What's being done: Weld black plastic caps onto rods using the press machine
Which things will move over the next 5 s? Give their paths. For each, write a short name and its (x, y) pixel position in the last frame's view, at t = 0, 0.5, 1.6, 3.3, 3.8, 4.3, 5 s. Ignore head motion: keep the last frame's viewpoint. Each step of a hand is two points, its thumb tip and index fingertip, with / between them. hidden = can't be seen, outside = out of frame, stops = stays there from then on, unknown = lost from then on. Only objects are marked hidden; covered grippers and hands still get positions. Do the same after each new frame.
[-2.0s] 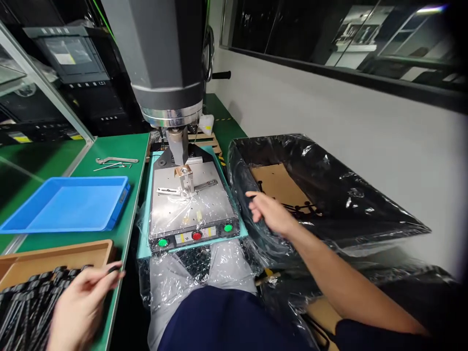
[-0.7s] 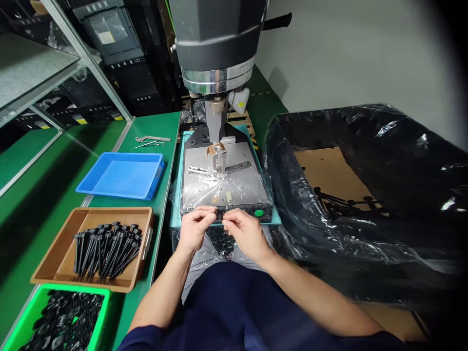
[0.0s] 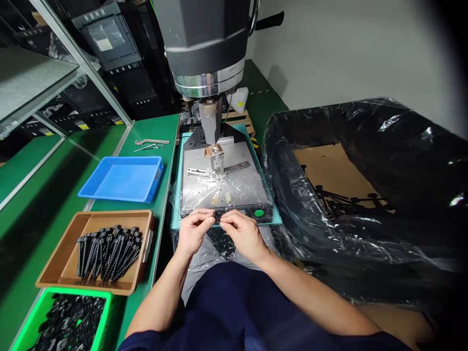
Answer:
black plastic cap: (217, 216) (216, 210) (213, 151) hidden hidden hidden (213, 149)
black plastic rod: hidden (222, 217) (220, 149) hidden hidden hidden hidden
clear plastic film sheet: (218, 232) (218, 232) (218, 232) (218, 232) (218, 232) (221, 220) (225, 216)
right hand: (222, 222)/(220, 225) (219, 216)/(221, 211) (216, 150)/(219, 146) unknown

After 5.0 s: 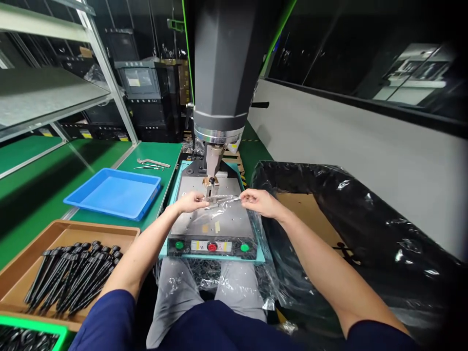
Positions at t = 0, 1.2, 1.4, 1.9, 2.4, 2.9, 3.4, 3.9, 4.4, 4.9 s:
clear plastic film sheet: (214, 244) (212, 223) (213, 224) (212, 225) (212, 229) (211, 221) (213, 221) (213, 218) (215, 211) (214, 214)
left hand: (210, 204)/(205, 205) (200, 177)/(195, 181) (201, 180)/(196, 184) (200, 182)/(198, 188) (196, 178)/(194, 182) (197, 176)/(196, 171) (202, 179)/(199, 185) (200, 176)/(199, 182) (197, 167)/(193, 174) (199, 169)/(195, 174)
right hand: (243, 204)/(241, 201) (226, 177)/(227, 180) (224, 181)/(224, 183) (220, 185)/(220, 188) (218, 191)/(215, 179) (213, 174)/(208, 177) (214, 177)/(217, 182) (222, 168)/(220, 171) (224, 171)/(222, 173) (224, 174)/(223, 177)

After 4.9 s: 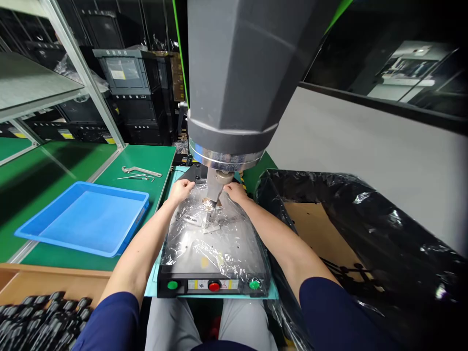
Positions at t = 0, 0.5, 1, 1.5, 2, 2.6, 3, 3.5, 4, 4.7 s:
black plastic cap: (217, 204) (217, 204) (217, 204) (217, 204) (217, 204) (217, 204) (217, 204) (217, 204) (213, 202) (204, 266)
black plastic rod: hidden hidden (209, 220) (209, 220) (209, 220) (209, 220) (209, 220) (209, 220) (214, 208) (211, 274)
left hand: (195, 184)/(190, 191) (186, 182)/(185, 183) (180, 304)/(178, 309) (180, 289)/(177, 296) (181, 291)/(178, 293) (169, 274)/(162, 256) (187, 261)/(171, 244) (181, 259)/(187, 264) (181, 252)/(190, 255) (179, 243)/(185, 239)
right hand: (225, 188)/(224, 191) (247, 188)/(243, 184) (251, 318)/(249, 325) (254, 284)/(250, 284) (252, 290)/(251, 283) (269, 288)/(270, 281) (216, 326)/(216, 321) (187, 279)/(180, 273) (210, 203)/(208, 197) (197, 272)/(203, 263)

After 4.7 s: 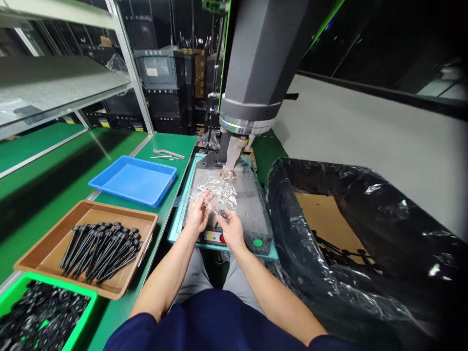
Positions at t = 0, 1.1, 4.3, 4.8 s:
black plastic cap: (222, 213) (192, 235) hidden hidden
black plastic rod: (226, 219) (203, 242) hidden hidden
left hand: (204, 195)/(208, 194) (199, 249)/(201, 251) (152, 260)/(154, 254) (168, 258)/(167, 253)
right hand: (216, 216)/(220, 214) (193, 242)/(195, 241) unknown

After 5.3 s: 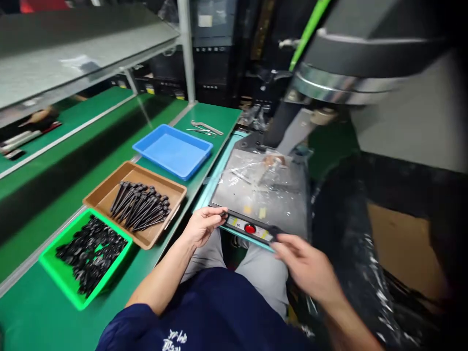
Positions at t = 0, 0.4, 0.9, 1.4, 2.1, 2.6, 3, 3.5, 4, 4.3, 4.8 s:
black plastic cap: hidden (239, 227) (245, 231) (253, 233) (253, 236) (274, 199) (291, 170) (288, 154) stops
black plastic rod: hidden (243, 240) (252, 258) (252, 250) (253, 254) (274, 213) (290, 181) (290, 162) (290, 161) (286, 164) (277, 167)
left hand: (221, 218)/(220, 211) (231, 228)/(231, 221) (233, 231)/(233, 226) (242, 241)/(241, 230) (246, 193)/(236, 186) (248, 188)/(245, 190) (253, 193)/(250, 195) (258, 189)/(255, 191) (256, 191)/(252, 194) (255, 198)/(251, 202) (249, 202)/(247, 206)

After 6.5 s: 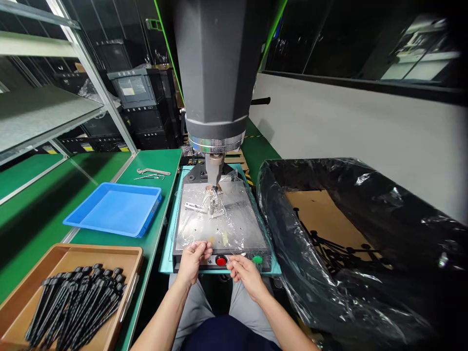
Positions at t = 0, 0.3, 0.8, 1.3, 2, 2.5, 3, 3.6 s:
left hand: (206, 242)/(207, 244) (206, 241)/(207, 242) (206, 242)/(204, 239) (189, 263)/(189, 267) (198, 265)/(197, 273) (203, 253)/(199, 244) (201, 237)/(195, 225) (195, 231)/(200, 227)
right hand: (231, 260)/(229, 260) (232, 265)/(230, 265) (238, 275)/(235, 275) (249, 261)/(247, 269) (239, 270)/(240, 281) (232, 271)/(232, 282) (212, 263)/(212, 243) (209, 276)/(196, 266)

